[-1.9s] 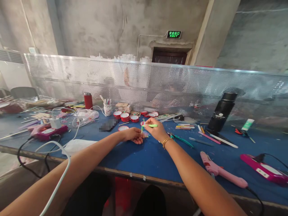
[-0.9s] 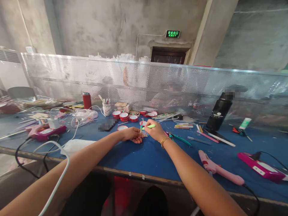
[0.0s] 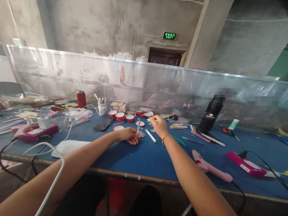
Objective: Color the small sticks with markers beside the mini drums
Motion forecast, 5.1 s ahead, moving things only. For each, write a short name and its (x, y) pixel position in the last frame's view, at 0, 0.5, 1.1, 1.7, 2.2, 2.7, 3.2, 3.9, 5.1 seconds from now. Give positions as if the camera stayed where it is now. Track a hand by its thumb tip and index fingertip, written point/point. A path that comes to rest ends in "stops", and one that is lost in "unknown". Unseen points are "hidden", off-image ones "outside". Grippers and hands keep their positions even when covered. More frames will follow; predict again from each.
light green marker: (153, 121) (154, 122) (153, 124) (160, 138) stops
right hand: (152, 120)/(150, 121) (154, 126)/(154, 126) (152, 125)/(154, 127) (159, 130)/(161, 130) (155, 132)/(156, 131) (153, 129)/(146, 127) (154, 128)/(149, 126) (152, 128)/(151, 126) (154, 126)/(152, 126)

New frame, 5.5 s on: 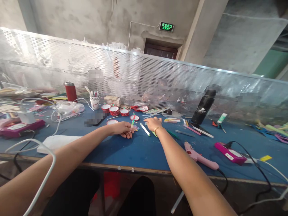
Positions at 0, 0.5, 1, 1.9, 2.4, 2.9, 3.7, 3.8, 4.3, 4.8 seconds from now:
white marker with green end: (145, 130) (145, 130) (145, 130) (145, 130) (145, 130) (145, 130) (143, 119) (142, 118) (142, 120) (142, 121)
right hand: (148, 122)/(144, 121) (144, 122)/(147, 123) (149, 117)/(148, 114) (147, 121)/(147, 122) (147, 122)/(147, 123) (146, 122)/(148, 123) (143, 120)/(143, 120) (143, 119)/(143, 119) (143, 119)/(143, 122) (142, 120)/(144, 122)

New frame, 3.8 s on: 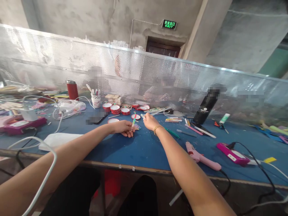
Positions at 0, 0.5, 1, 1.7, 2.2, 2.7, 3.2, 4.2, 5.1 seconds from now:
white marker with green end: (144, 117) (143, 119) (143, 120) (148, 123) (144, 108) (143, 117) (144, 116) (143, 117) (140, 119)
left hand: (137, 129)/(134, 131) (136, 129)/(134, 131) (136, 129)/(134, 131) (137, 129)/(134, 131) (137, 128)/(134, 131) (137, 127)/(135, 131) (137, 129)/(135, 132) (135, 121)/(135, 125) (130, 114)/(130, 115)
right hand: (144, 118)/(144, 118) (144, 118)/(144, 121) (143, 119)/(145, 120) (150, 123)/(150, 120) (146, 109)/(143, 107) (136, 115)/(140, 113) (138, 115)/(140, 113) (136, 117)/(138, 114) (136, 118)/(137, 119)

